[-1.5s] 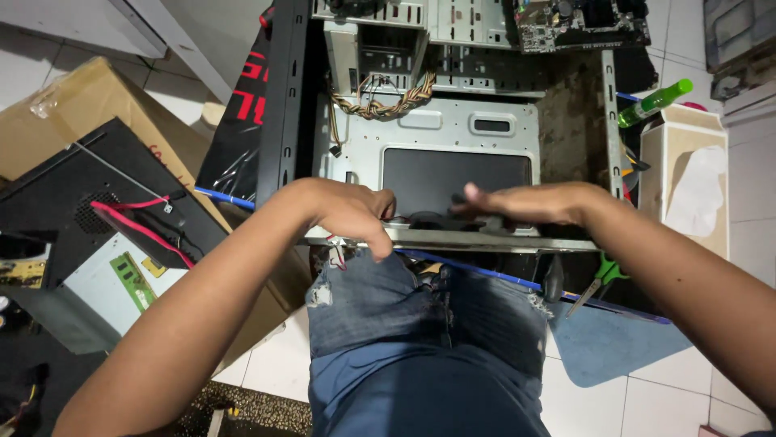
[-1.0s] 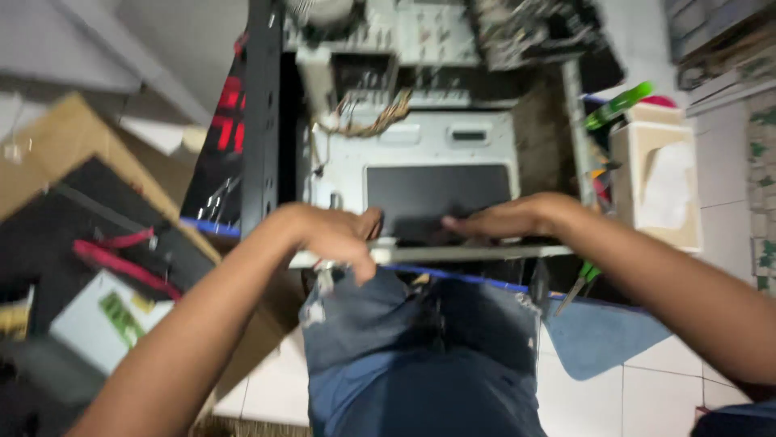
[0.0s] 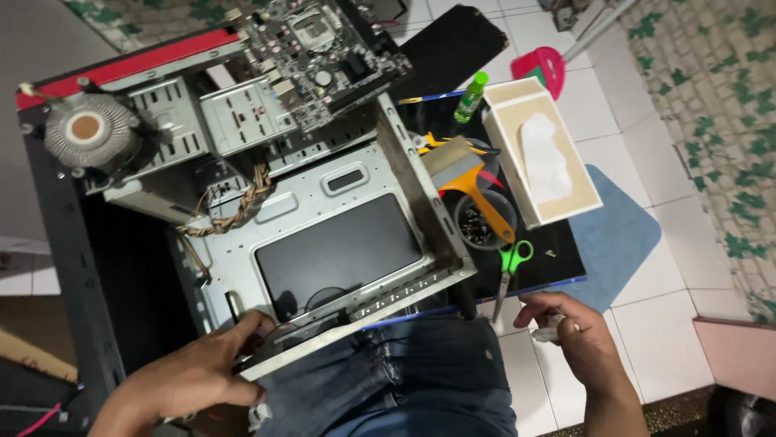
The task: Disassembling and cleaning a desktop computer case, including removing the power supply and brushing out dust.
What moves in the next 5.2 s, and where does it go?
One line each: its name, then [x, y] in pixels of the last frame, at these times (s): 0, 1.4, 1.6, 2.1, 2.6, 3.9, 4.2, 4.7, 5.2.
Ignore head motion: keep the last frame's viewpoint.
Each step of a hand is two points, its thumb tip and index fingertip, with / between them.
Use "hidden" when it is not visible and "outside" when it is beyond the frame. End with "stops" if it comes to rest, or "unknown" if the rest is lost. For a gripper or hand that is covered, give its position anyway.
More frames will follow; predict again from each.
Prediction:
small crumpled white tissue: [547, 330] [504, 339] [504, 337] [503, 339] [493, 346] [424, 374] [422, 377] [441, 370] [452, 377]
left hand: [260, 397]/[275, 340] [258, 401]/[271, 350] [257, 406]/[265, 358] [257, 404]/[269, 336] [259, 411]/[268, 349] [263, 409]/[281, 331] [258, 411]/[285, 339] [273, 376]/[272, 327] [338, 299]/[342, 301]
right hand: [567, 319]/[525, 299] [490, 338]/[470, 309] [487, 340]/[468, 311] [485, 341]/[467, 312] [477, 355]/[457, 321] [423, 379]/[396, 368] [421, 384]/[397, 369] [438, 376]/[412, 363] [446, 380]/[420, 365]

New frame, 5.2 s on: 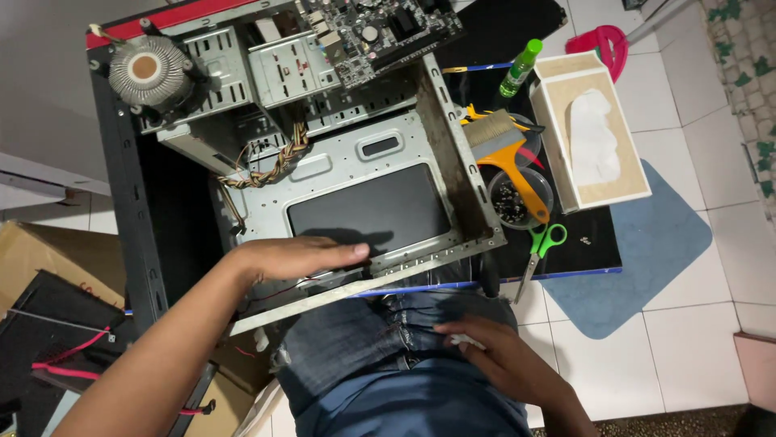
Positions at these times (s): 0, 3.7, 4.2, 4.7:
left hand: [362, 248]/[365, 258] [301, 367]/[318, 369] unknown

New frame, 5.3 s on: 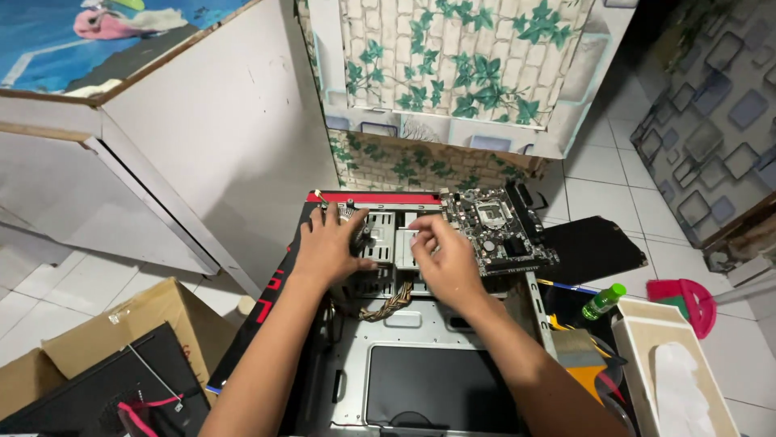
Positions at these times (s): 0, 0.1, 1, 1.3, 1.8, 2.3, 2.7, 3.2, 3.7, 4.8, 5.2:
CPU cooler with black fan and round heatsink: [343, 222] [343, 222] [376, 242] stops
left hand: [373, 267]/[366, 209] [368, 267]/[366, 213] [340, 222]/[369, 200] stops
right hand: [415, 243]/[411, 230] [407, 250]/[402, 236] [403, 253]/[401, 239] [402, 257]/[396, 243] [408, 259]/[394, 245] [417, 260]/[400, 268] [417, 261]/[395, 243] [417, 260]/[395, 246] [419, 259]/[400, 255] [419, 259]/[405, 269] [416, 259]/[397, 250]

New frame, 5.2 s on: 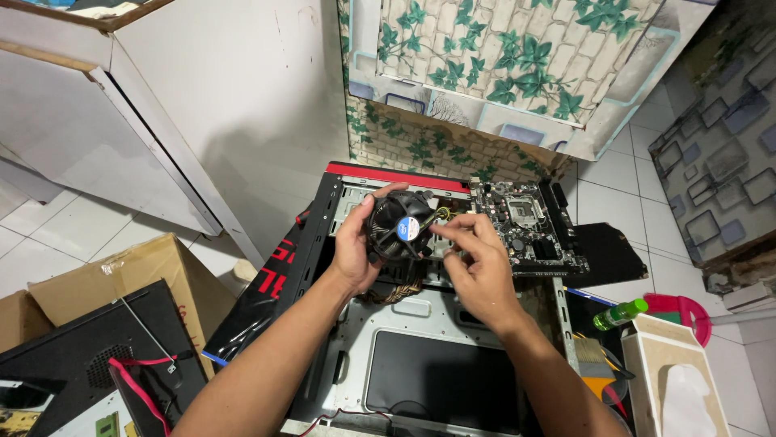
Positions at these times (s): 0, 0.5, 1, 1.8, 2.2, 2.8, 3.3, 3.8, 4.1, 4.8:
right hand: [452, 252]/[433, 240] [449, 254]/[430, 229] [453, 250]/[434, 223] [453, 251]/[433, 229] [455, 253]/[436, 259] [456, 254]/[439, 221] [461, 253]/[446, 256] [457, 254]/[437, 241] [460, 251]/[438, 235] [456, 251]/[436, 225]

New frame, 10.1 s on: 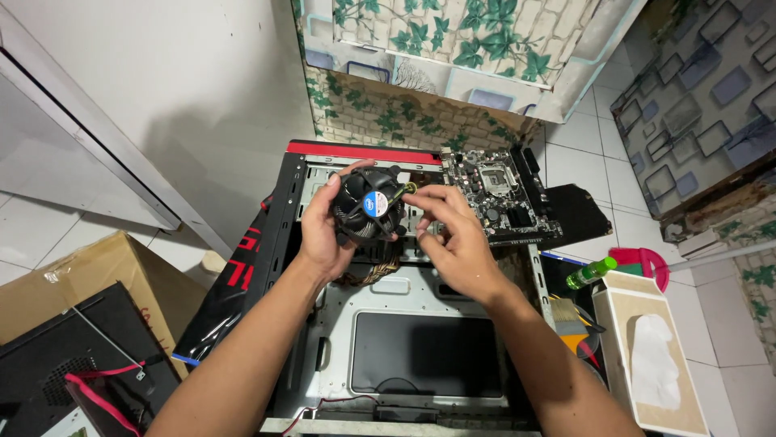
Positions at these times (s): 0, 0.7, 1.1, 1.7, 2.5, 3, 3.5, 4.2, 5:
right hand: [424, 234]/[404, 200] [425, 232]/[406, 203] [426, 233]/[405, 206] [426, 234]/[408, 217] [425, 236]/[405, 205] [425, 236]/[403, 204] [425, 235]/[404, 208] [427, 235]/[407, 208] [427, 237]/[405, 220]

